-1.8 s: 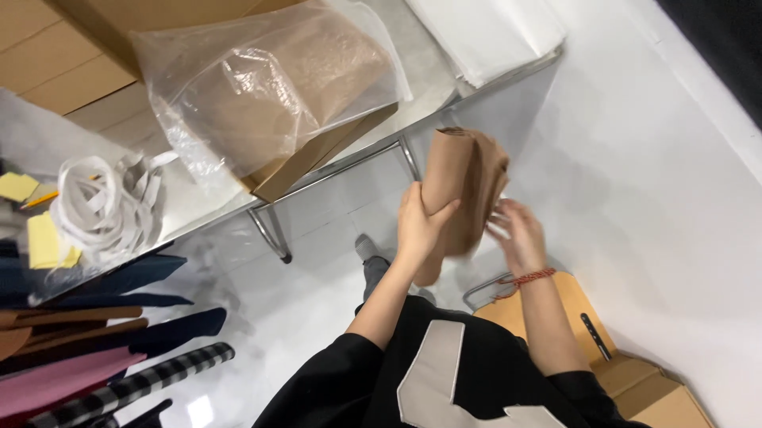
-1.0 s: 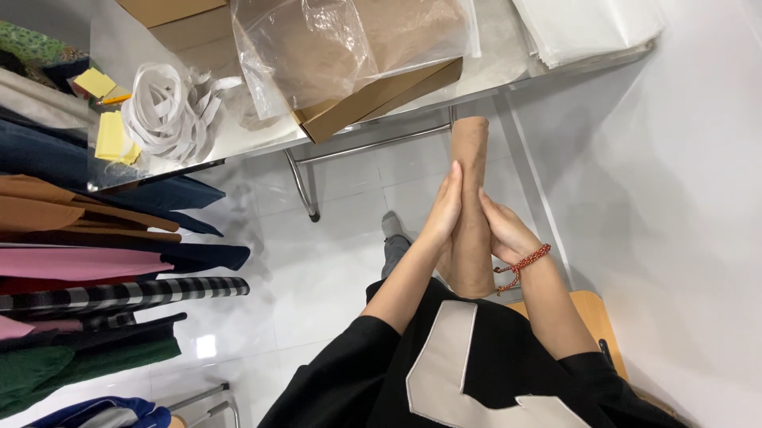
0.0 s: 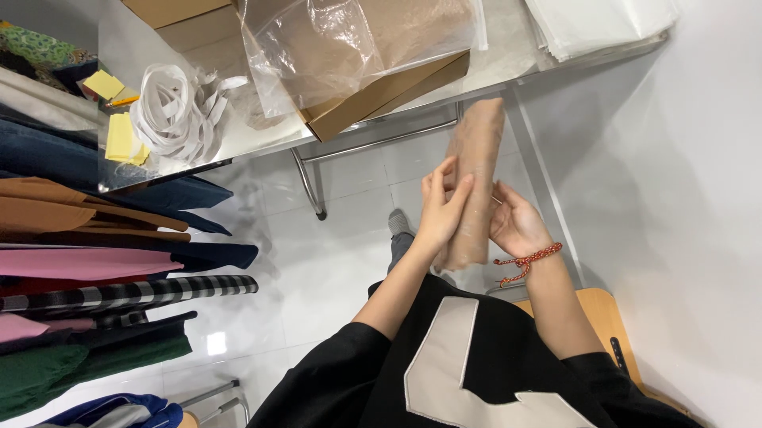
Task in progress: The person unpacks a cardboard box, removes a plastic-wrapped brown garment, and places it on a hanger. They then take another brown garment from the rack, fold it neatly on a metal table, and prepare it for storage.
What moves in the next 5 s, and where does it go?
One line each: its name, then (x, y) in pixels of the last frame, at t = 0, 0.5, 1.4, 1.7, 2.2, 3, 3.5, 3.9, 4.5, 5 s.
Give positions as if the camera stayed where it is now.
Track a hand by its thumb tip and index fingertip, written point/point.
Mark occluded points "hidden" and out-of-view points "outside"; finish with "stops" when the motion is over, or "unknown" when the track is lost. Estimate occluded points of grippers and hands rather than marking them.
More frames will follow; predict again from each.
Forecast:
brown long-sleeved top: (473, 184) (472, 186) (466, 172) (425, 177) (294, 228) outside outside outside outside (42, 385)
left hand: (469, 176)/(454, 160) (472, 186)/(451, 170) (443, 169)/(449, 155) (430, 182)/(414, 169) (282, 221)/(281, 218) outside outside outside outside (11, 369)/(6, 367)
right hand: (499, 183)/(486, 184) (486, 179)/(475, 177) (464, 182)/(478, 169) (428, 188)/(424, 171) (288, 228)/(282, 200) outside outside outside (94, 331)/(83, 338) (70, 213)/(59, 235)

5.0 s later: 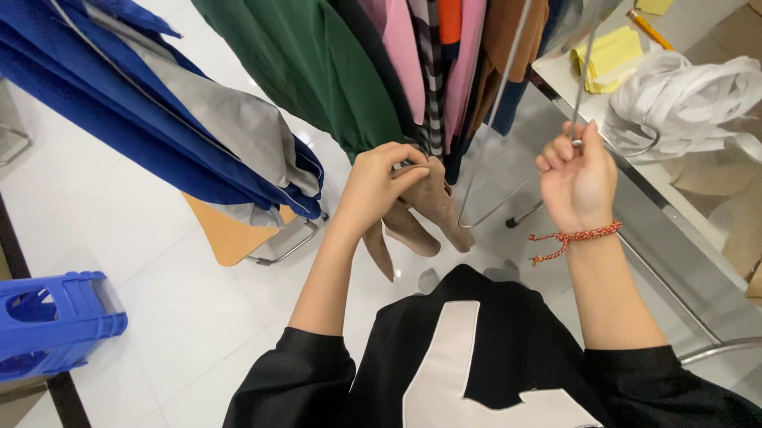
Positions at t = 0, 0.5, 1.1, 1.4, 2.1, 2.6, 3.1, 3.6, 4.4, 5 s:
brown long-sleeved top: (423, 208) (437, 233) (414, 221) (426, 215) (418, 208) (420, 200) (402, 192) (342, 134) (284, 44) (396, 115)
silver wire hanger: (524, 107) (583, 126) (484, 177) (476, 160) (436, 167) (394, 144) (359, 109) outside outside hidden
left hand: (426, 172)/(426, 167) (439, 190)/(457, 192) (388, 208)/(395, 199) (365, 203)/(370, 193) (357, 198)/(360, 197) (305, 166)/(309, 165) (274, 108)/(280, 102) outside (370, 153)/(359, 137) (650, 234)/(649, 230)
right hand: (597, 123)/(567, 126) (550, 105)/(551, 139) (510, 137)/(494, 158) (524, 115)/(510, 143) (455, 142)/(461, 170) (460, 154)/(449, 142) (452, 164)/(456, 185) (297, 52)/(260, 33) (362, 111)/(362, 104) (686, 317)/(674, 307)

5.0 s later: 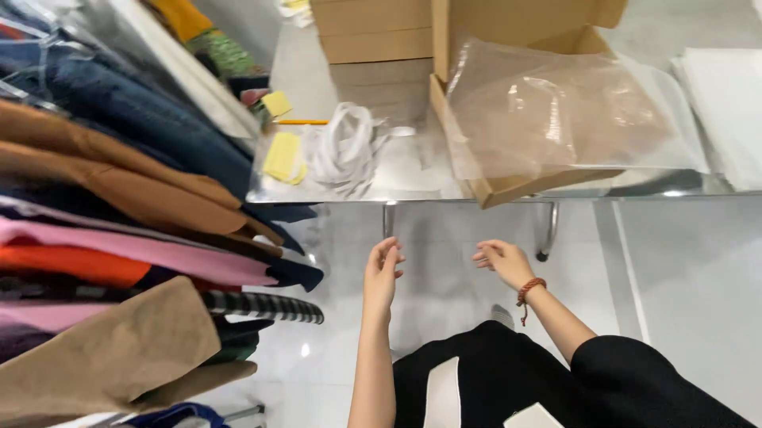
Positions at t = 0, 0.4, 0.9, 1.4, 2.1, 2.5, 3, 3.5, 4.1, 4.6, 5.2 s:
clear plastic bag: (566, 113) (566, 113) (566, 113) (579, 111) (567, 146) (569, 152) (562, 157) (559, 173) (570, 187) (573, 197) (580, 203)
left hand: (394, 249)/(396, 241) (561, 229)/(565, 227) (542, 177)/(542, 188) (497, 171)/(502, 178) (465, 218)/(466, 229) (454, 195)/(457, 203) (454, 201)/(463, 209) (449, 214)/(455, 221) (458, 200)/(456, 205) (462, 200)/(465, 207) (448, 205)/(452, 206)
right hand: (484, 248)/(476, 246) (665, 175)/(639, 179) (683, 177)/(663, 171) (685, 178)/(669, 174) (684, 167)/(663, 176) (694, 167)/(681, 170) (684, 163)/(665, 168) (675, 162)/(667, 162) (676, 153)/(664, 155) (680, 153)/(668, 161) (696, 143)/(687, 152)

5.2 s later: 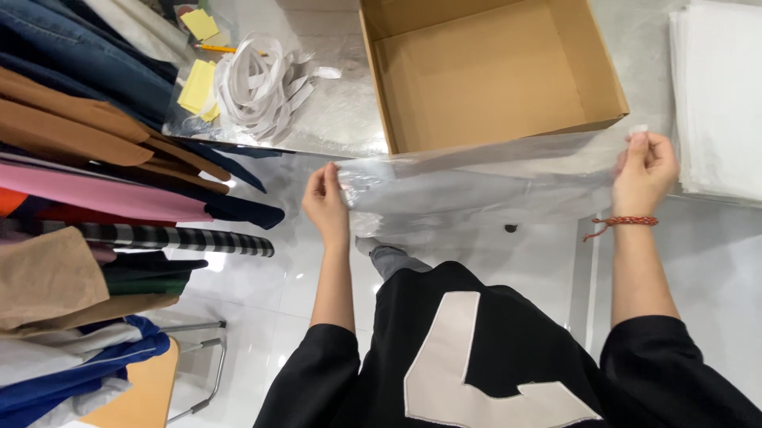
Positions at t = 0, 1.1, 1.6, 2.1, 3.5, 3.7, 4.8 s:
clear plastic bag: (491, 184) (477, 122) (463, 114) (474, 143) (481, 91) (445, 77) (396, 101)
left hand: (330, 167)/(339, 168) (400, 46)/(407, 54) (347, 98)/(359, 95) (385, 168)/(387, 173) (307, 81)/(320, 75) (328, 65)/(292, 36) (318, 84)/(304, 89)
right hand: (643, 132)/(631, 141) (594, 150)/(595, 153) (560, 22)/(563, 30) (628, 110)/(645, 107) (637, 49)/(654, 21) (550, 33)/outside (468, 55)/(477, 70)

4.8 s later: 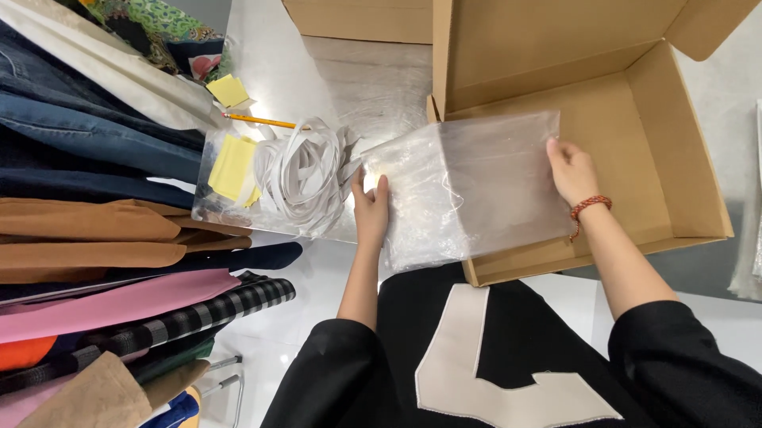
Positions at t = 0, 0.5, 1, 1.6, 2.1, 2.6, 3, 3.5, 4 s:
clear plastic bag: (464, 188) (452, 185) (548, 181) outside outside outside outside outside outside
left hand: (382, 178)/(359, 172) (366, 206)/(373, 213) (420, 182)/(432, 202) outside outside outside/(751, 177) outside outside outside
right hand: (545, 139)/(547, 147) (539, 141)/(537, 148) (705, 145)/(698, 165) outside outside outside outside outside outside

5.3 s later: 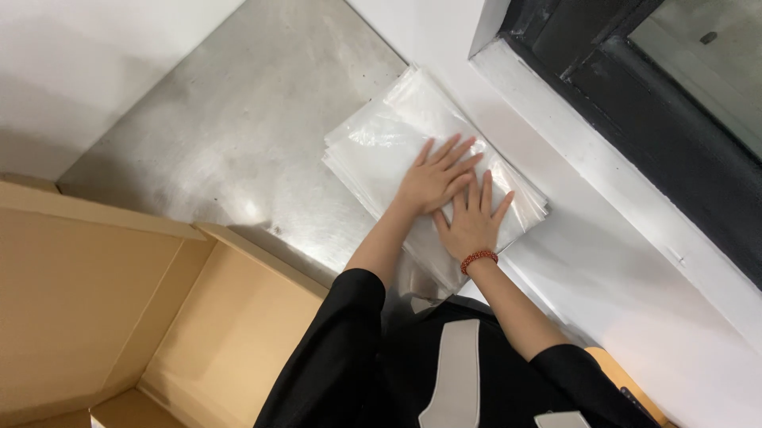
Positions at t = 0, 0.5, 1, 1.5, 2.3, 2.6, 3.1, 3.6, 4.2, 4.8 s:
clear plastic bag: (431, 166) (435, 172) (429, 177) (423, 203) stops
cardboard box with hinged lid: (190, 315) (190, 315) (190, 315) (190, 315) (237, 298) (222, 298) (254, 314) (247, 306) (247, 312) (239, 344)
left hand: (471, 180)/(481, 157) (442, 137)/(442, 107) (358, 146)/(341, 127) (221, 337)/(215, 323) outside outside outside outside outside outside
right hand: (433, 208)/(454, 177) (433, 203)/(453, 175) (431, 208)/(451, 178) (394, 203)/(389, 176) (122, 280)/(113, 236) (167, 335)/(164, 310) (342, 386)/(326, 386) (353, 358)/(348, 335) (305, 354)/(326, 323) outside/(287, 415)

